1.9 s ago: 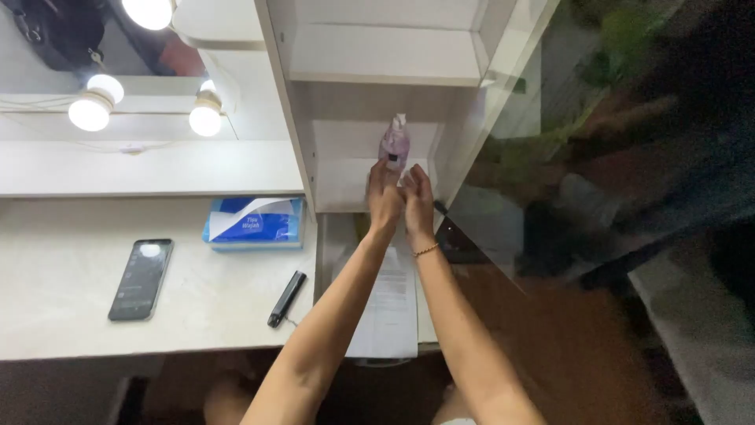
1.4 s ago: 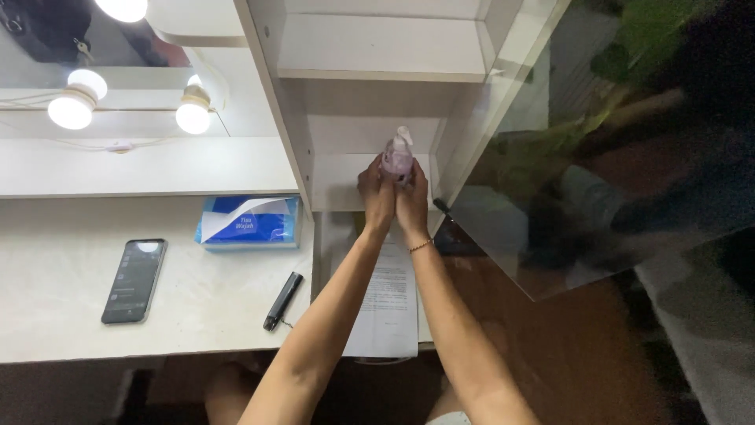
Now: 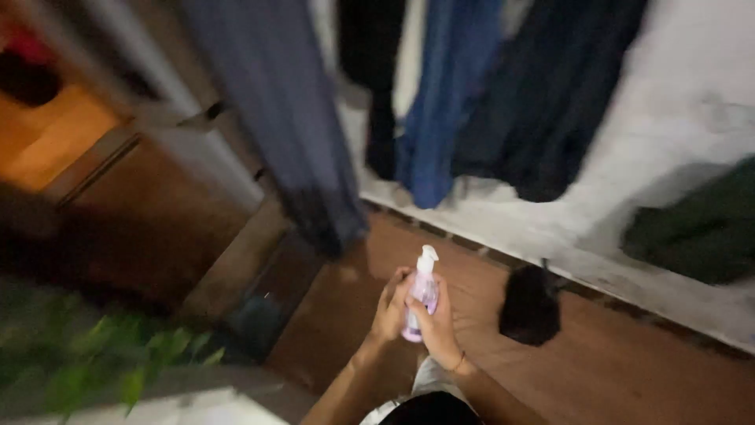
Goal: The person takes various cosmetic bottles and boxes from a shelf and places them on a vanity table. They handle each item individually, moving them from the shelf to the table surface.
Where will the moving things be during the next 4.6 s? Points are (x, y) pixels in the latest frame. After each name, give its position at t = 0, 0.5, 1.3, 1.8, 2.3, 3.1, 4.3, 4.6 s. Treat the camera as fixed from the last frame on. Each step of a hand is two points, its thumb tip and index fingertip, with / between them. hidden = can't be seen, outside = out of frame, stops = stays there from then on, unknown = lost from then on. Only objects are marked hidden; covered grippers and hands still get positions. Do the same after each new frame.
lilac pump bottle: (420, 295) (580, 207) outside outside outside outside outside outside
left hand: (410, 278)/(417, 280) (566, 193)/(569, 198) (737, 327)/(741, 349) outside outside outside outside outside
right hand: (409, 298)/(420, 279) (568, 204)/(586, 202) outside outside outside outside outside outside

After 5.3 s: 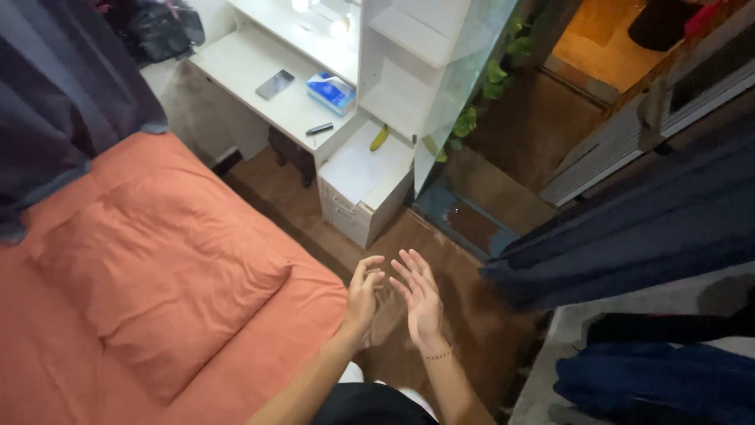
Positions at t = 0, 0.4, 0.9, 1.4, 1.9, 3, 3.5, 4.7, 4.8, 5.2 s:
small pink bottle: hidden hidden outside outside outside outside outside outside outside (392, 2)
left hand: (380, 274)/(382, 259) (401, 194)/(400, 198) (389, 120)/(393, 123) (373, 13)/(370, 8) outside outside outside outside outside outside
right hand: (413, 273)/(410, 251) (429, 195)/(423, 191) (415, 120)/(415, 118) (385, 13)/(388, 9) outside outside outside outside outside outside

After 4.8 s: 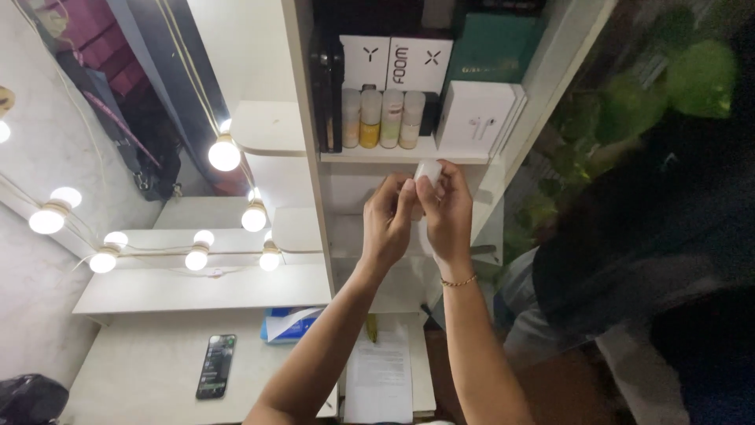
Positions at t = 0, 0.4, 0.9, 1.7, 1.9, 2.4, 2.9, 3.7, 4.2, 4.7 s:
small pink bottle: (425, 183) (402, 250) (384, 272) (302, 334) (269, 346) (184, 371) (179, 357) stops
left hand: (408, 182)/(421, 184) (385, 242)/(404, 252) (370, 260)/(390, 273) (290, 330)/(299, 331) (256, 342)/(260, 343) (166, 373)/(167, 369) (162, 364)/(170, 360) (153, 355)/(159, 362) (180, 316)/(166, 348) (253, 308)/(263, 301)
right hand: (422, 179)/(429, 168) (415, 233)/(411, 239) (388, 266)/(389, 264) (303, 351)/(300, 309) (263, 368)/(263, 320) (170, 384)/(186, 361) (165, 371)/(181, 352) (179, 350)/(185, 347) (213, 313)/(212, 341) (286, 314)/(291, 308)

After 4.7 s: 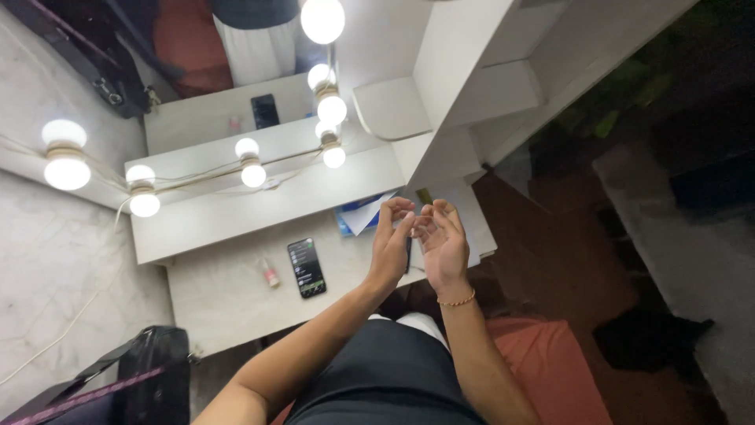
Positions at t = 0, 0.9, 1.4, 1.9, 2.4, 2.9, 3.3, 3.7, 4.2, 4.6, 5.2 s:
small beige bottle: outside outside outside outside (673, 19) (509, 147) (406, 212) (309, 271) (265, 299) (260, 287) (254, 279)
left hand: (410, 215)/(409, 206) (580, 94)/(574, 64) outside outside (591, 31)/(594, 29) (480, 137)/(483, 141) (385, 212)/(400, 213) (308, 270)/(304, 269) (268, 298)/(263, 294) (269, 292)/(256, 281) (261, 286)/(248, 278)
right hand: (435, 212)/(437, 205) (581, 101)/(583, 77) outside outside (630, 36)/(618, 11) (509, 149)/(493, 128) (413, 207)/(396, 194) (317, 270)/(307, 256) (269, 303)/(267, 285) (270, 291)/(263, 278) (261, 288)/(261, 274)

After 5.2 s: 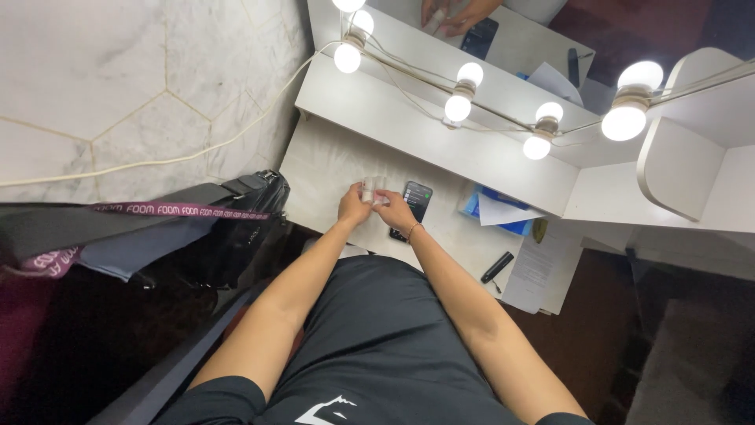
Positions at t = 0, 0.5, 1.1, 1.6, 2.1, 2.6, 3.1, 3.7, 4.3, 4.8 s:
small light green bottle: outside outside outside outside outside outside outside outside (682, 295) (510, 243)
left hand: (370, 202)/(360, 184) (372, 198)/(364, 182) (402, 193)/(398, 215) (534, 235)/(523, 257) (744, 343)/(735, 321) outside outside outside (728, 311)/(703, 293) (528, 254)/(508, 237)
right hand: (372, 206)/(376, 191) (374, 198)/(377, 189) (405, 197)/(402, 213) (553, 254)/(543, 253) (728, 342)/(742, 343) outside outside outside (669, 300)/(676, 283) (508, 248)/(508, 234)

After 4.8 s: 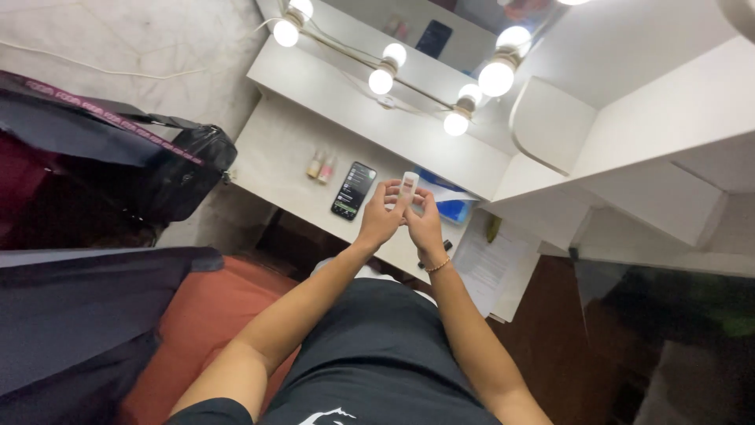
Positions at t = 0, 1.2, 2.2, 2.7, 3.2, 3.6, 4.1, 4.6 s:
small light green bottle: (406, 192) (303, 158) stops
left hand: (409, 194)/(400, 183) (301, 160)/(296, 154) (302, 157)/(297, 154) (301, 158)/(302, 167) (361, 147)/(342, 172) (435, 227)/(448, 217) (602, 264)/(612, 255) outside
right hand: (405, 199)/(412, 190) (305, 171)/(319, 161) (308, 166)/(321, 158) (316, 162)/(315, 171) (390, 175)/(379, 197) (472, 239)/(482, 235) (590, 288)/(614, 274) outside

